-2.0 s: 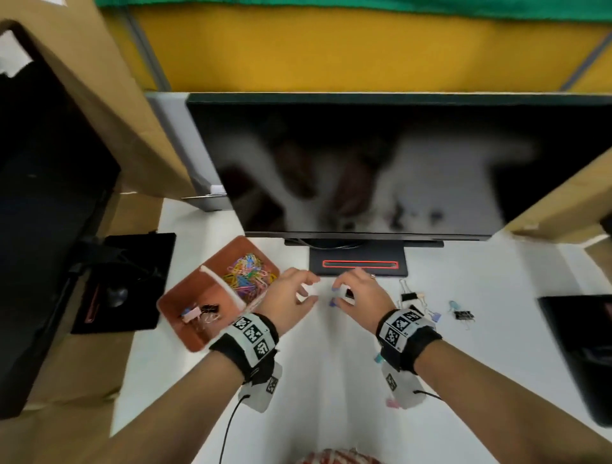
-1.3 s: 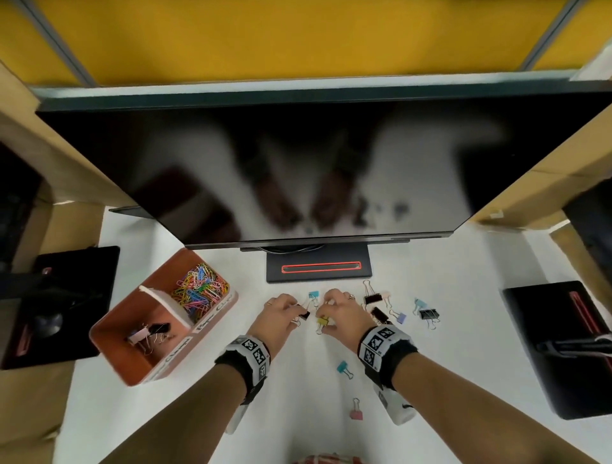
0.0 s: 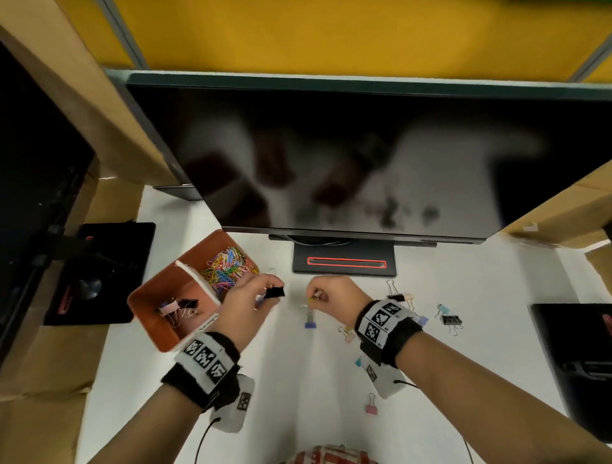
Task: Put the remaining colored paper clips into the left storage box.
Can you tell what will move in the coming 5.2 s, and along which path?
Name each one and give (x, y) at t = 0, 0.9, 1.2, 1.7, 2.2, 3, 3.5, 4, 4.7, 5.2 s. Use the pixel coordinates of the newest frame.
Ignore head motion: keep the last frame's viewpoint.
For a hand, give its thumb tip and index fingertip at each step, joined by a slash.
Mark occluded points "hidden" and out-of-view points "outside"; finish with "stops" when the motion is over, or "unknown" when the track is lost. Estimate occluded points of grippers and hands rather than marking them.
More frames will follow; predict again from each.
black binder clip: (274, 292) (198, 298) (198, 298) (198, 298) (198, 298) (198, 298) hidden hidden hidden hidden
dark blue binder clip: (310, 324) (310, 324) (324, 328) hidden hidden hidden (148, 317) hidden hidden hidden
light blue binder clip: (331, 295) (331, 295) (331, 295) (331, 295) (331, 295) (331, 295) (331, 295) (331, 295) (333, 304) (361, 306)
yellow binder clip: (345, 331) (345, 331) (345, 331) (345, 331) (349, 324) (308, 315) hidden hidden hidden hidden
yellow binder clip: hidden hidden (379, 323) (385, 318) (364, 324) (350, 314) (192, 304) (194, 305) stops
black binder clip: (391, 309) (391, 309) (391, 309) (391, 309) (391, 309) (391, 309) (391, 309) (386, 315) (378, 324) (388, 334)
left hand: (279, 300)/(285, 287) (302, 320)/(305, 305) (320, 329)/(322, 314) (317, 334)/(315, 320) (353, 340)/(353, 317) (319, 319)/(319, 313) (168, 299)/(176, 295) (278, 276)/(286, 272) (336, 306)/(340, 295) (366, 314)/(369, 306)
right hand: (313, 305)/(312, 300) (359, 327)/(361, 298) (378, 340)/(377, 309) (381, 323)/(377, 306) (362, 332)/(358, 322) (350, 320)/(346, 314) (193, 312)/(187, 305) (314, 299)/(312, 273) (380, 331)/(374, 310) (390, 340)/(390, 327)

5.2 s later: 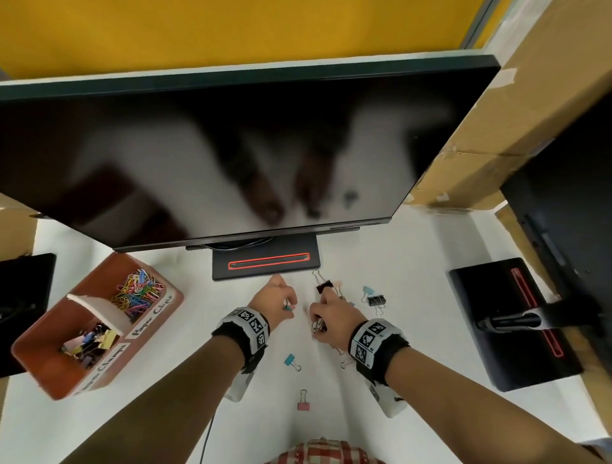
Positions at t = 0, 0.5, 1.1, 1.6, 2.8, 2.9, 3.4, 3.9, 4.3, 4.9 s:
black binder clip: (324, 286) (324, 286) (310, 307) (188, 338) hidden hidden hidden hidden hidden hidden
black binder clip: (318, 325) (331, 316) (333, 310) (209, 325) hidden hidden hidden hidden hidden hidden
left hand: (292, 311)/(294, 302) (303, 310)/(309, 286) (302, 304)/(307, 296) (173, 346)/(176, 343) (303, 395)/(293, 356) (317, 413)/(307, 369) (310, 393)/(299, 385) (285, 364)/(278, 345) (297, 366)/(294, 356) (95, 344)/(83, 345)
right hand: (316, 333)/(316, 320) (328, 319)/(323, 319) (327, 317)/(324, 314) (217, 330)/(215, 327) (342, 373)/(329, 331) (346, 375)/(330, 340) (341, 359)/(335, 352) (343, 356)/(336, 354) (342, 358)/(335, 355) (132, 350)/(129, 345)

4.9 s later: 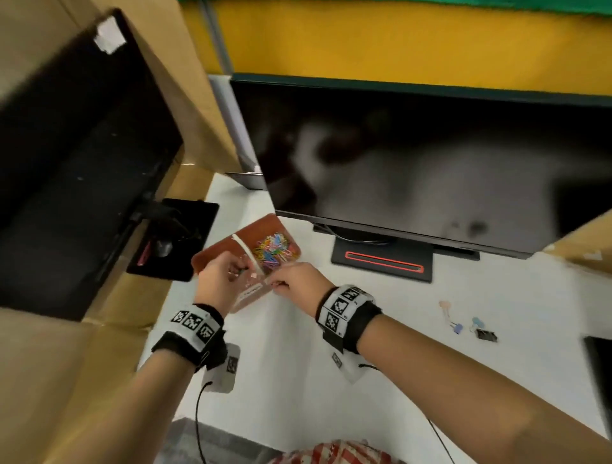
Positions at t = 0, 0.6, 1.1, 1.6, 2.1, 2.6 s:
peach binder clip: (445, 305) (445, 305) (445, 312) (445, 319) hidden hidden
lavender binder clip: (457, 328) (457, 328) (457, 328) (452, 323) (398, 300) hidden
black binder clip: (486, 335) (486, 335) (486, 335) (480, 332) (426, 321) (253, 261)
left hand: (255, 274)/(247, 271) (327, 262)/(329, 265) (460, 327)/(471, 312) (453, 330)/(454, 323) (407, 307)/(404, 303) (233, 258)/(234, 257)
right hand: (280, 288)/(275, 284) (354, 277)/(353, 266) (490, 345)/(481, 309) (475, 332)/(468, 314) (421, 320)/(418, 318) (247, 265)/(244, 257)

